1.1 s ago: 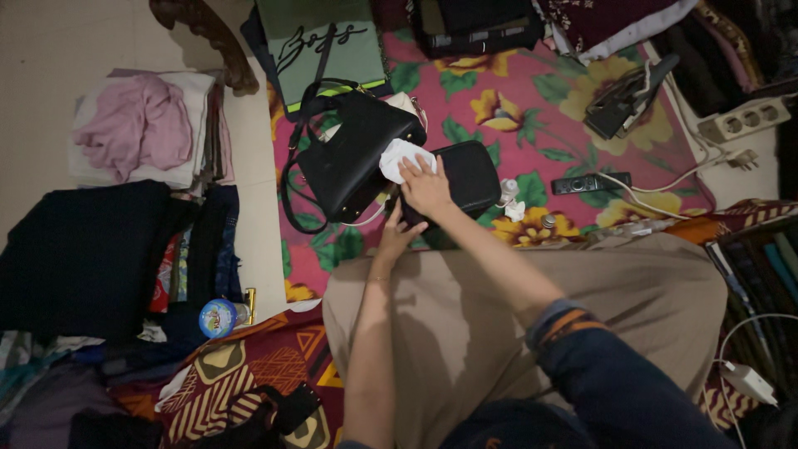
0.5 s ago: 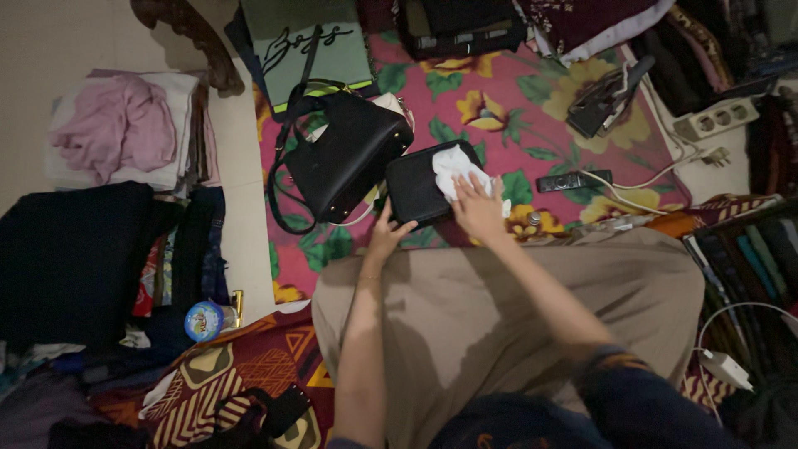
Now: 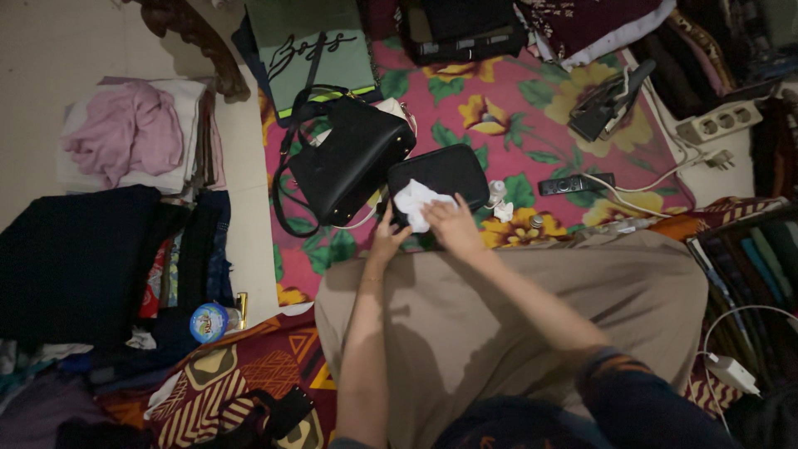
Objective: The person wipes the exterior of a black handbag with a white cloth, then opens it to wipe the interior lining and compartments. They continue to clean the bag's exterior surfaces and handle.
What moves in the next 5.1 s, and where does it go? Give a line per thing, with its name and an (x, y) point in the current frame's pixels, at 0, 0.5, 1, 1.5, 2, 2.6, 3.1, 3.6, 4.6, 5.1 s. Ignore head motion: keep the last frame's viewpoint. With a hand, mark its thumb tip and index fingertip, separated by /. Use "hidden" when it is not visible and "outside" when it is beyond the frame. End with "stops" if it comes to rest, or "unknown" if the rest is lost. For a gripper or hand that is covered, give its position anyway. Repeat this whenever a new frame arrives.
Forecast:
white cloth: (419, 202) (426, 175) (427, 174) (429, 182) (425, 176) (425, 177) (415, 180) (390, 197) (415, 206) (437, 182)
right hand: (433, 226)/(425, 211) (428, 192)/(424, 177) (428, 193)/(422, 180) (417, 213)/(420, 184) (415, 207)/(419, 177) (415, 208)/(419, 177) (408, 214)/(410, 185) (392, 227)/(386, 200) (411, 236)/(413, 205) (424, 210)/(434, 181)

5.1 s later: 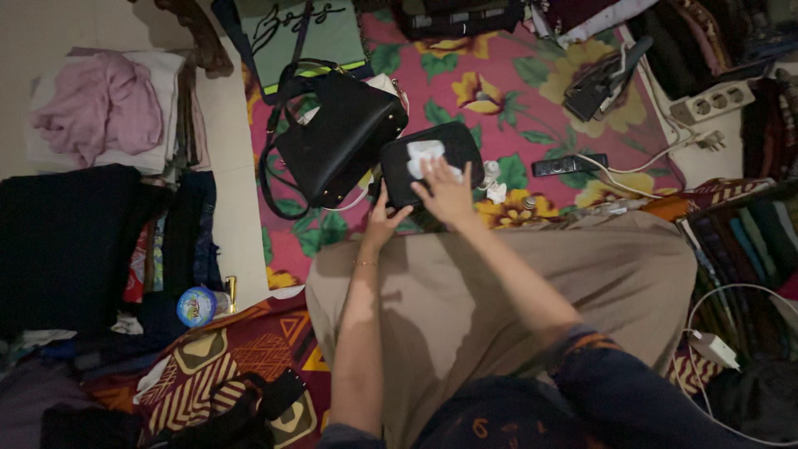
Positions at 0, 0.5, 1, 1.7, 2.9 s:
white cloth: (428, 158) (430, 187) (427, 191) (404, 140) (391, 179)
left hand: (410, 209)/(382, 179) (408, 213)/(383, 184) (402, 214)/(379, 188) (407, 206)/(386, 178) (408, 213)/(404, 199)
right hand: (415, 187)/(424, 157) (429, 220)/(428, 189) (428, 222)/(427, 193) (406, 170)/(407, 147) (399, 200)/(392, 186)

